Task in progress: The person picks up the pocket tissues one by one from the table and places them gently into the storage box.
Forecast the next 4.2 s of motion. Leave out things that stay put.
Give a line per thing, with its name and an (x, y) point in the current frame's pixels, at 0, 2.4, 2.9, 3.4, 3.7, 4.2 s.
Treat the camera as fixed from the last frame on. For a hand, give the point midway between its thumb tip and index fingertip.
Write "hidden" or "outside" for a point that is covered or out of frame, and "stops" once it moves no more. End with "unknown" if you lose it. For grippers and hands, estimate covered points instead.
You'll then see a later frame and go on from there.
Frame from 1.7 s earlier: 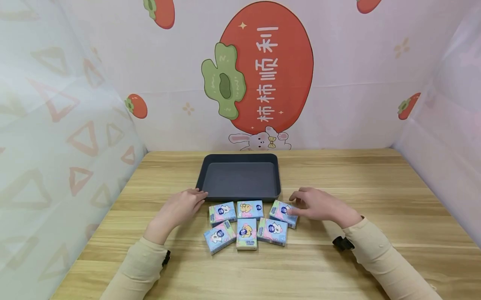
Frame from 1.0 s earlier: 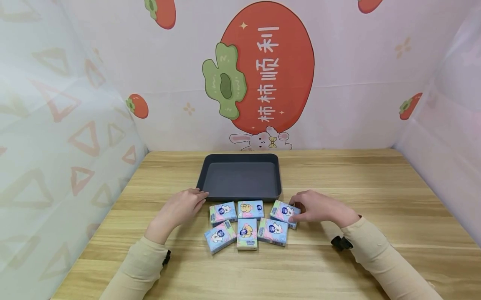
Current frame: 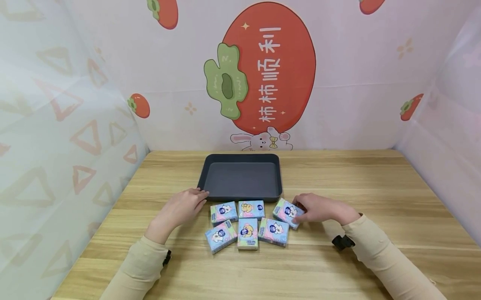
pastel blue pocket tissue pack: (289, 213) (294, 205) (293, 199) (284, 188) (276, 181) (265, 176)
right hand: (289, 215) (297, 204) (297, 196) (288, 185) (281, 179) (268, 174)

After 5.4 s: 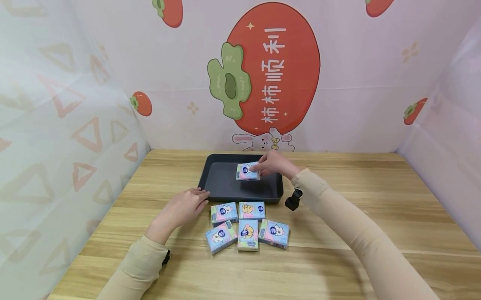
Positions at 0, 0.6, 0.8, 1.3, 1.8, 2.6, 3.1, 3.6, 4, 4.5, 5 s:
pastel blue pocket tissue pack: (248, 172) (242, 170) (240, 170) (235, 171) (231, 170) (227, 167) (224, 166) (222, 166) stops
right hand: (251, 169) (244, 167) (242, 167) (236, 168) (234, 166) (233, 161) (230, 161) (229, 160) (228, 163) stops

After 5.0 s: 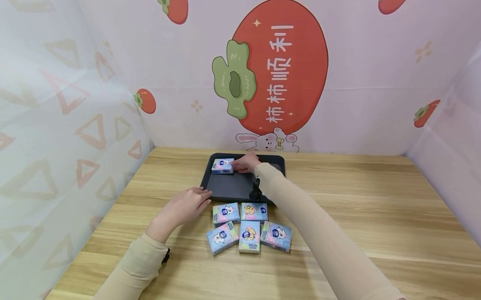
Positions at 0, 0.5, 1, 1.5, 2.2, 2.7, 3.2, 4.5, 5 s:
right hand: (230, 163) (230, 163) (232, 163) (235, 161) (235, 167) (241, 173) (249, 186) (270, 217) (279, 233)

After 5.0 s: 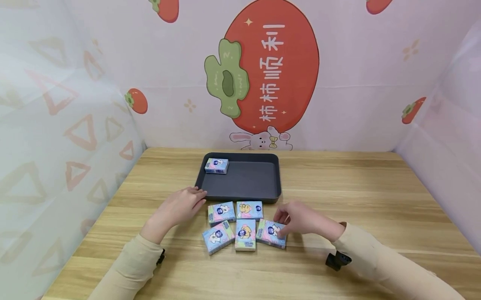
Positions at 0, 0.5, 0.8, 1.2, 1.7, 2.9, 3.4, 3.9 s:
pastel blue pocket tissue pack: (271, 233) (272, 233) (272, 233) (272, 233) (273, 233) (278, 230) (281, 228) (285, 224)
right hand: (274, 231) (278, 235) (276, 234) (276, 234) (277, 234) (283, 234) (286, 230) (290, 226)

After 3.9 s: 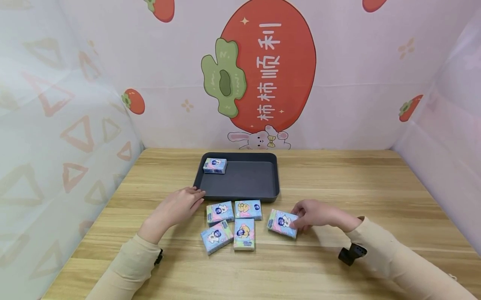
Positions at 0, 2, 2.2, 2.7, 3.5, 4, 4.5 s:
pastel blue pocket tissue pack: (283, 223) (281, 199) (279, 197) (275, 190) (272, 183) (270, 180) (268, 177)
right hand: (288, 224) (286, 197) (284, 195) (282, 188) (278, 182) (276, 177) (274, 175)

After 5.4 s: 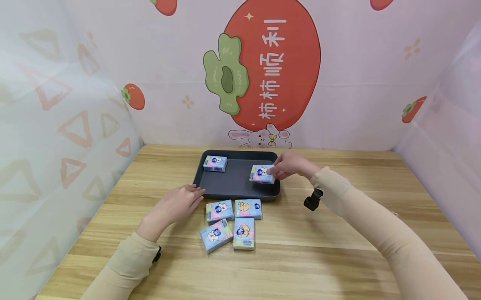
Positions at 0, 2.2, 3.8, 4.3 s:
pastel blue pocket tissue pack: (262, 174) (248, 165) (238, 164) (237, 164)
right hand: (267, 172) (252, 162) (244, 161) (243, 160)

